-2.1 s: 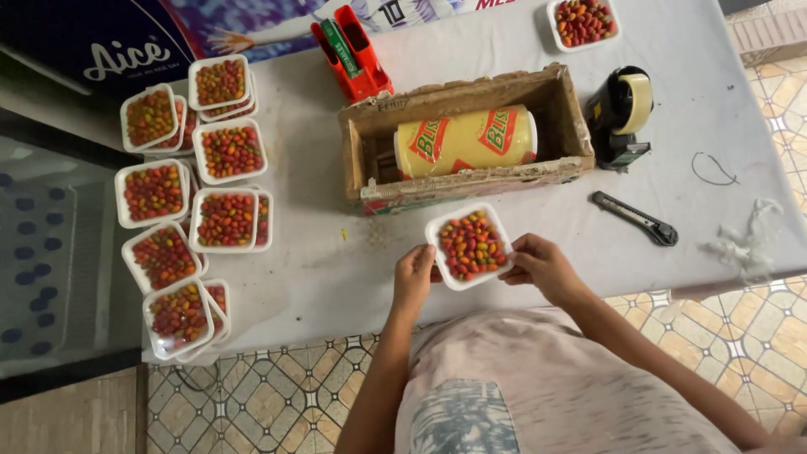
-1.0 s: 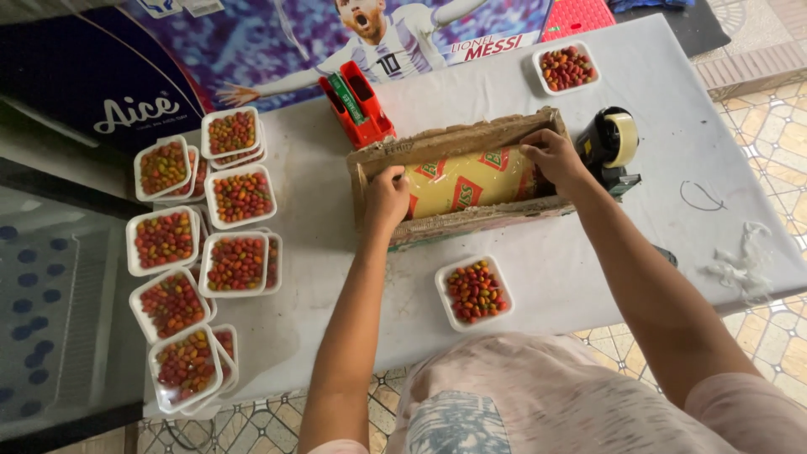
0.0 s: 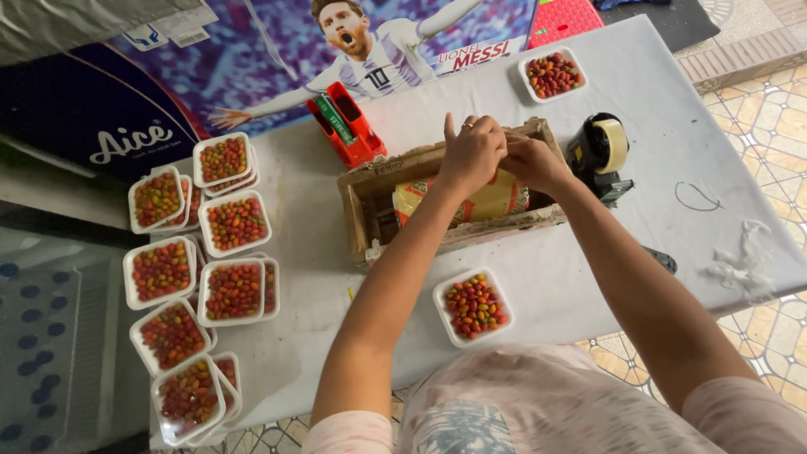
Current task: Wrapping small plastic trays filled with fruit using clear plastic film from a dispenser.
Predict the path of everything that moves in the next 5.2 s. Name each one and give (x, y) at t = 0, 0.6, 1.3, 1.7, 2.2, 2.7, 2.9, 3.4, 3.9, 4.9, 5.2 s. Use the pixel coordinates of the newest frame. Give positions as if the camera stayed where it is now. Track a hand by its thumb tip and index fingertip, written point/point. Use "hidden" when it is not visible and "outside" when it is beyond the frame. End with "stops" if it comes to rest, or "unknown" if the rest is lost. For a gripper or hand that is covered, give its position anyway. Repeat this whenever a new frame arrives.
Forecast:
white tray of small red fruit: (474, 306) (474, 306) (474, 306) (474, 306) (471, 304) (465, 296) (463, 301) (464, 266) (470, 242) (464, 227) (462, 231)
yellow roll of cling film: (464, 199) (464, 192) (448, 198) (453, 203) (458, 204) (457, 201) (459, 201) (457, 202) (464, 190) (449, 202) (447, 203)
left hand: (505, 153)/(499, 152) (420, 187)/(416, 187) (407, 138)/(408, 156) (483, 154)/(486, 156) (478, 151)/(474, 151) (477, 148)/(480, 135) (477, 147)/(481, 139) (481, 145)/(485, 141) (490, 148)/(486, 150) (515, 161)/(515, 159) (521, 158)/(521, 161)
right hand: (485, 160)/(490, 160) (483, 137)/(477, 139) (476, 126)/(464, 137) (480, 136)/(479, 136) (505, 300)/(506, 299) (503, 289)/(497, 289) (500, 291)/(499, 294) (505, 263)/(505, 265) (509, 245)/(501, 232) (497, 219)/(486, 211) (494, 218)/(486, 216)

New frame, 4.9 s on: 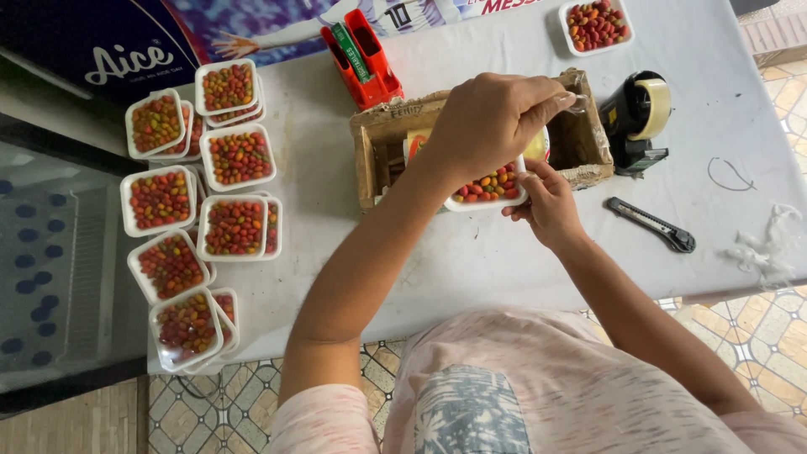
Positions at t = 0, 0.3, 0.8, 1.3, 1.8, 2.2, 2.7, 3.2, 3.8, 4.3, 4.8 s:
white tray of small red fruit: (485, 180) (484, 185) (468, 135) (473, 156) stops
left hand: (566, 101)/(563, 102) (573, 97)/(570, 103) (570, 169)/(562, 165) (520, 268)/(527, 258) (501, 195)/(508, 192) (470, 263)/(487, 247) (434, 201)/(433, 206) (437, 202)/(436, 206) (445, 216)/(437, 226) (446, 207)/(443, 207) (449, 224)/(440, 211)
right hand: (521, 176)/(509, 167) (518, 175)/(509, 172) (524, 164)/(519, 165) (519, 158)/(512, 151) (517, 143)/(508, 156) (524, 147)/(511, 161) stops

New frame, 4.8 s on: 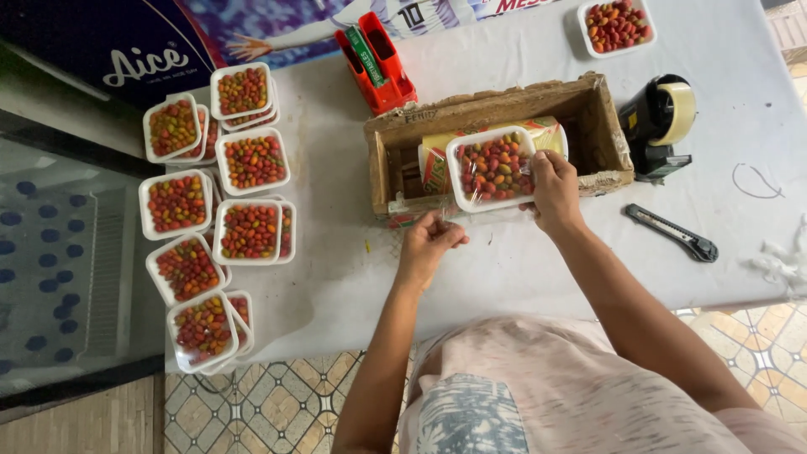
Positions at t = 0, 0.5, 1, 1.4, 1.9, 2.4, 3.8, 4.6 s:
white tray of small red fruit: (493, 169) (492, 163) (493, 163) (495, 159) (493, 153) (493, 155) (496, 212) (494, 268)
left hand: (463, 232)/(454, 218) (459, 183)/(447, 176) (459, 152)/(458, 166) (453, 154)/(456, 164) (458, 148)/(462, 157) (458, 152)/(464, 163) (451, 194)/(464, 186) (450, 258)/(457, 279)
right hand: (541, 154)/(527, 166) (541, 155)/(528, 166) (539, 153)/(525, 165) (554, 190)/(541, 177) (514, 203)/(504, 206) (547, 143)/(529, 148) (548, 200)/(537, 211) (677, 239)/(698, 212)

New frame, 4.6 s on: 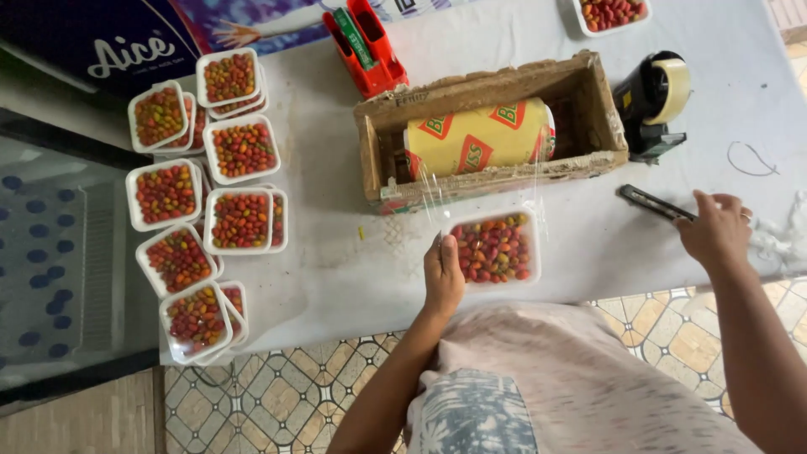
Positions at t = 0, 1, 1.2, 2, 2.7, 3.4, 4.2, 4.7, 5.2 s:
white tray of small red fruit: (492, 248) (490, 252) (488, 252) (482, 258) (499, 276) (556, 275) (568, 297) (565, 318) (568, 322)
black utility knife: (658, 207) (537, 175) (483, 177) (588, 161) (656, 226) (658, 240) stops
left hand: (447, 239)/(454, 260) (445, 242)/(455, 261) (446, 238)/(467, 244) (441, 244)/(453, 262) (454, 253)/(472, 262) (506, 246)/(523, 243) (526, 261)/(538, 277) (530, 284)/(547, 270) (535, 253)/(545, 270)
right hand: (676, 219)/(698, 192) (560, 187)/(586, 201) (499, 182)/(519, 178) (614, 172)/(625, 154) (676, 240)/(671, 258) (647, 251)/(601, 254) (628, 235)/(607, 257) (608, 240)/(600, 270) (613, 246)/(602, 283)

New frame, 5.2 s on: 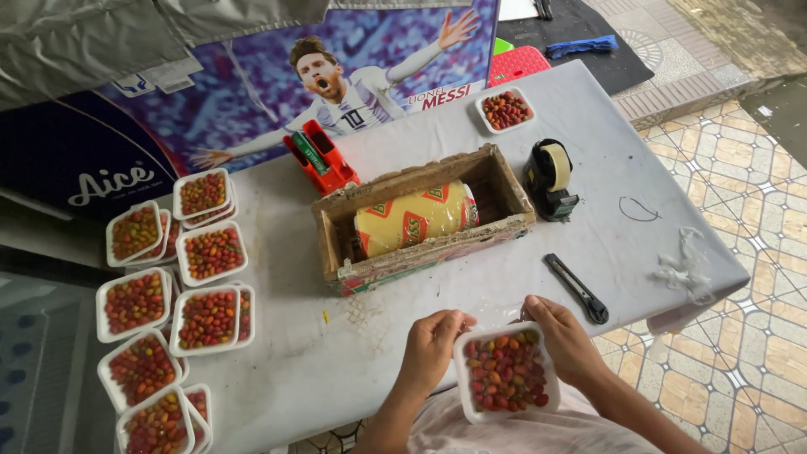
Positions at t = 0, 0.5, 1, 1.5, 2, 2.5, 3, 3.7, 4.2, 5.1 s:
white tray of small red fruit: (506, 372) (507, 370) (512, 372) (518, 379) (518, 377) (514, 379) (508, 376) (505, 378) (504, 387) (511, 390)
left hand: (460, 311)/(476, 326) (471, 302)/(475, 311) (441, 287)/(450, 290) (469, 296)/(465, 299) (453, 287)/(457, 294) (460, 316)/(481, 360) (458, 300)/(450, 282) (456, 315)/(474, 333) (422, 310)/(440, 329) (490, 356)/(498, 366)
right hand: (530, 296)/(530, 331) (530, 297)/(529, 328) (535, 300)/(537, 336) (537, 303)/(537, 340) (539, 303)/(533, 340) (538, 307)/(533, 345) (532, 305)/(530, 345) (525, 303)/(522, 342) (542, 315)/(537, 351) (542, 313)/(539, 349)

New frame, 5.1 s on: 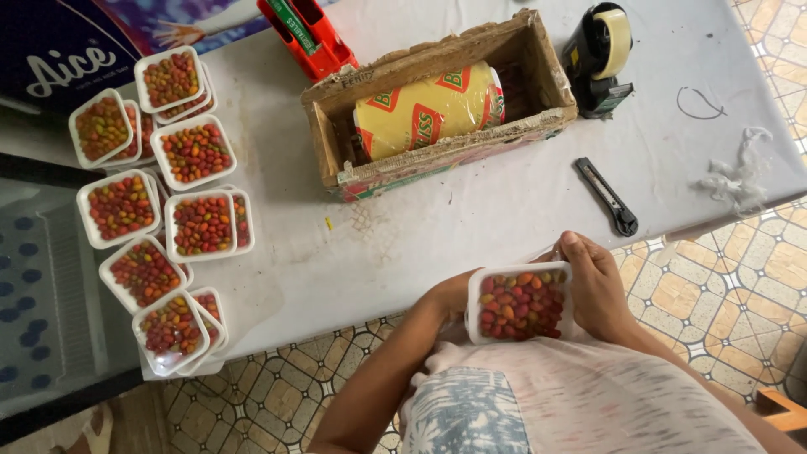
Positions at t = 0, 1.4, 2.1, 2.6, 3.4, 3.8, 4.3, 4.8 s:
white tray of small red fruit: (520, 304) (519, 312) (510, 295) (507, 281) (514, 284) (509, 282) (478, 209) (512, 240)
left hand: (499, 268)/(506, 278) (497, 266)/(481, 300) (480, 241)/(471, 279) (472, 227)/(464, 266) (522, 249)/(505, 254) (518, 250)/(488, 259) (428, 188)/(444, 202) (462, 224)/(496, 231)
right hand: (567, 231)/(558, 269) (532, 264)/(525, 283) (508, 274)/(492, 278) (506, 254)/(492, 263) (501, 232)/(491, 249) (503, 224)/(492, 245) (565, 178)/(539, 184) (561, 192)/(531, 212)

